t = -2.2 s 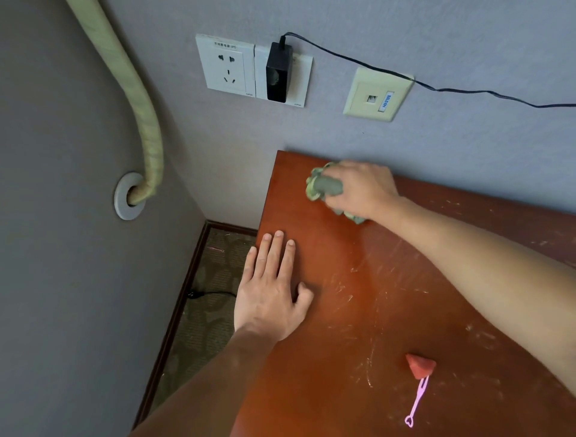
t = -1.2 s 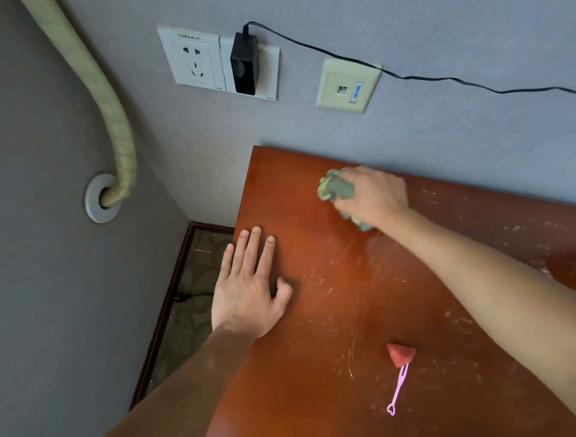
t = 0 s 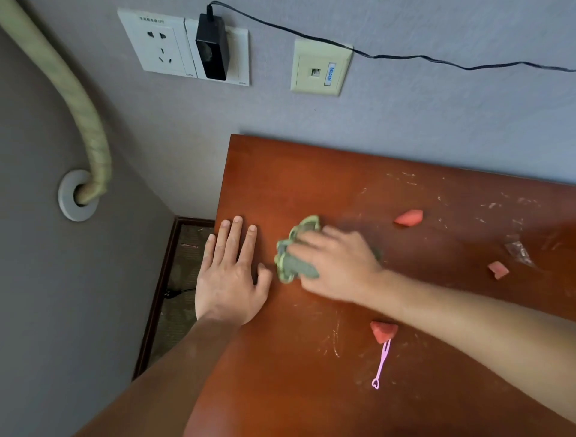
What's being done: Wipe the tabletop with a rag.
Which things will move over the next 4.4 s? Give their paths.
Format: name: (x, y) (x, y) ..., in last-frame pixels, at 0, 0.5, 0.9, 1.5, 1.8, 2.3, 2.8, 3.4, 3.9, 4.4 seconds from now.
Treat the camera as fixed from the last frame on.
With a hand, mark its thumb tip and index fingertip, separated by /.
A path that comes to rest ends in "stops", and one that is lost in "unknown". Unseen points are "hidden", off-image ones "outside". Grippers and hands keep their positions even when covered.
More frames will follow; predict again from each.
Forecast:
green rag: (298, 257) (288, 269) (287, 214) (288, 330) (329, 334) (323, 380) (364, 395) (359, 363) (356, 314) (328, 312)
watermelon piece with pink fork: (383, 332) (383, 332) (383, 332) (383, 332) (389, 333) (425, 315) stops
left hand: (259, 263)/(247, 224) (247, 261)/(250, 229) (220, 265)/(236, 250) (265, 351)/(253, 307) (263, 354)/(255, 307) (262, 355)/(254, 309) (264, 356)/(253, 309) (267, 357)/(264, 313) (289, 358)/(278, 307) (305, 303)/(302, 260)
right hand: (303, 273)/(293, 249) (295, 284)/(285, 261) (286, 223)/(285, 203) (289, 357)/(293, 323) (315, 359)/(338, 336) (315, 412)/(333, 374) (361, 420)/(370, 383) (355, 386)/(368, 356) (346, 334)/(363, 311) (325, 331)/(332, 300)

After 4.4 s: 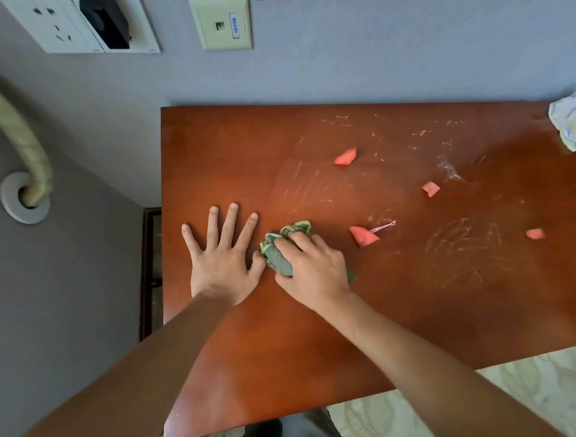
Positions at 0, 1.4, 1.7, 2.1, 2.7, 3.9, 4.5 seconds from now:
green rag: (282, 253) (299, 170) (272, 205) (271, 185) (296, 152) (361, 109) (352, 111)
left hand: (259, 250)/(250, 213) (249, 251)/(243, 217) (248, 252)/(242, 218) (248, 251)/(242, 219) (282, 201)/(275, 174) (302, 167)/(296, 138) (302, 169)/(293, 142)
right hand: (281, 270)/(284, 243) (297, 180)/(299, 157) (283, 214)/(268, 197) (275, 202)/(266, 177) (289, 160)/(306, 147) (360, 114)/(367, 103) (348, 117)/(358, 105)

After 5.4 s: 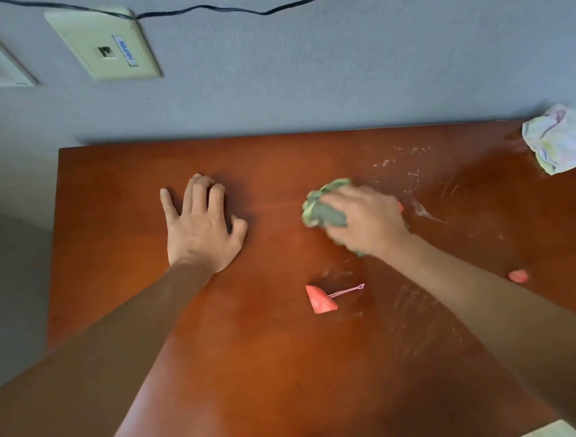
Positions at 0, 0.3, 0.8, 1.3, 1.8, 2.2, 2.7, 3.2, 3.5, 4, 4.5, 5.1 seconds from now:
green rag: (326, 209) (282, 240) (272, 334) (368, 248) (325, 245) (344, 291) (477, 370) (464, 339) (368, 391) (388, 368) (391, 355) (437, 311)
watermelon piece with pink fork: (320, 300) (320, 300) (343, 337) (427, 252) (407, 243) stops
left hand: (233, 218)/(218, 197) (234, 218)/(223, 193) (237, 217)/(232, 186) (238, 216)/(231, 186) (239, 217)/(232, 187) (241, 223)/(254, 199) (322, 322)/(336, 291) (351, 331)/(360, 300) (325, 314)/(351, 302) (357, 336)/(366, 302) (357, 336)/(366, 305) (344, 327)/(354, 308)
right hand: (325, 224)/(320, 197) (282, 250)/(281, 223) (270, 355)/(275, 314) (363, 264)/(374, 235) (317, 258)/(333, 234) (333, 308)/(352, 285) (466, 370)/(488, 366) (454, 339)/(472, 332) (365, 417)/(365, 378) (371, 385)/(386, 352) (384, 375)/(384, 338) (431, 317)/(446, 300)

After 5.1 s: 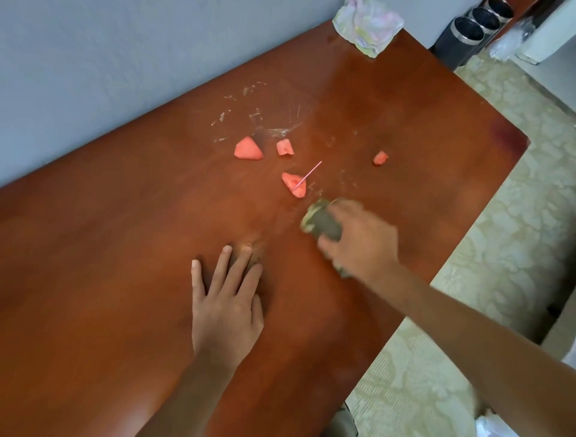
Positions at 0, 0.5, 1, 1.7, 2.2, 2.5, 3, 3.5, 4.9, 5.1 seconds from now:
green rag: (326, 225) (335, 206) (288, 237) (344, 183) (399, 198) (384, 160) (328, 233) (277, 212) (313, 184) (320, 145)
small rounded watermelon piece: (380, 158) (380, 158) (380, 158) (380, 158) (380, 158) (363, 154) (365, 101) stops
left hand: (248, 289)/(255, 265) (254, 288)/(256, 256) (253, 233)/(240, 204) (245, 234)/(236, 202) (246, 230)/(236, 202) (246, 231)/(236, 202) (247, 229)/(236, 202) (240, 229)/(225, 209) (234, 229)/(212, 216) (234, 230)/(213, 214)
right hand: (322, 233)/(329, 212) (329, 215)/(338, 192) (292, 252)/(287, 224) (337, 197)/(348, 178) (395, 214)/(392, 187) (376, 173)/(376, 151) (335, 246)/(323, 222) (282, 229)/(273, 196) (317, 195)/(312, 172) (322, 156)/(320, 132)

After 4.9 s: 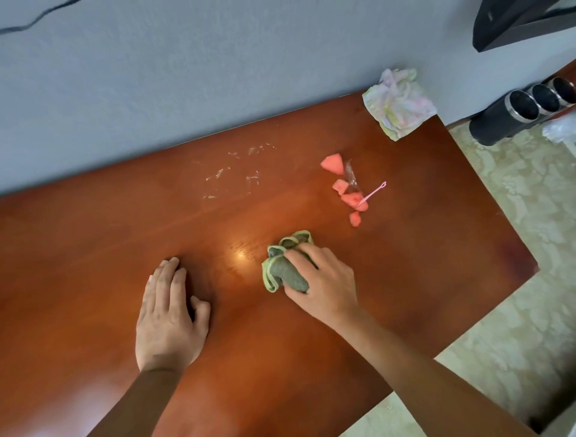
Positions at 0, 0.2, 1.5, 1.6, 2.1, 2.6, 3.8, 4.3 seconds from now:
green rag: (287, 266) (309, 225) (214, 258) (229, 207) (212, 173) (244, 137) (33, 271) outside
left hand: (191, 296)/(178, 273) (192, 297)/(180, 271) (199, 298)/(188, 264) (197, 299)/(189, 263) (196, 301)/(189, 264) (198, 300)/(192, 264) (119, 334)/(125, 312) outside
right hand: (288, 279)/(290, 253) (308, 236)/(312, 211) (220, 265)/(212, 245) (231, 214)/(232, 190) (207, 181)/(212, 156) (235, 145)/(249, 124) (51, 281)/(22, 254) outside

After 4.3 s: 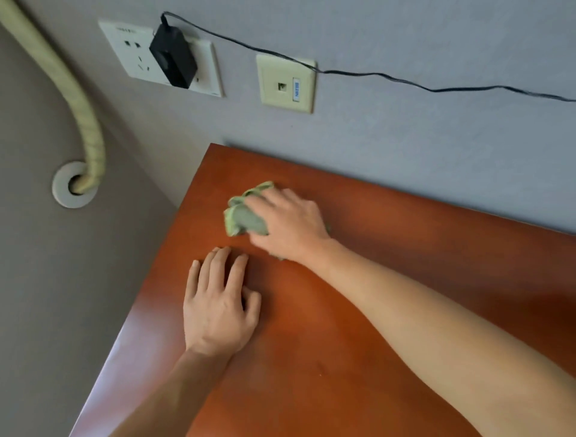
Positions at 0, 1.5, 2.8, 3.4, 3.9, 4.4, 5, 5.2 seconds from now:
green rag: (248, 215) (529, 281) outside outside outside outside outside outside
left hand: (244, 290)/(238, 262) (501, 340)/(495, 307) outside outside outside outside outside outside
right hand: (251, 233)/(248, 200) (526, 296)/(544, 275) outside outside outside outside outside outside

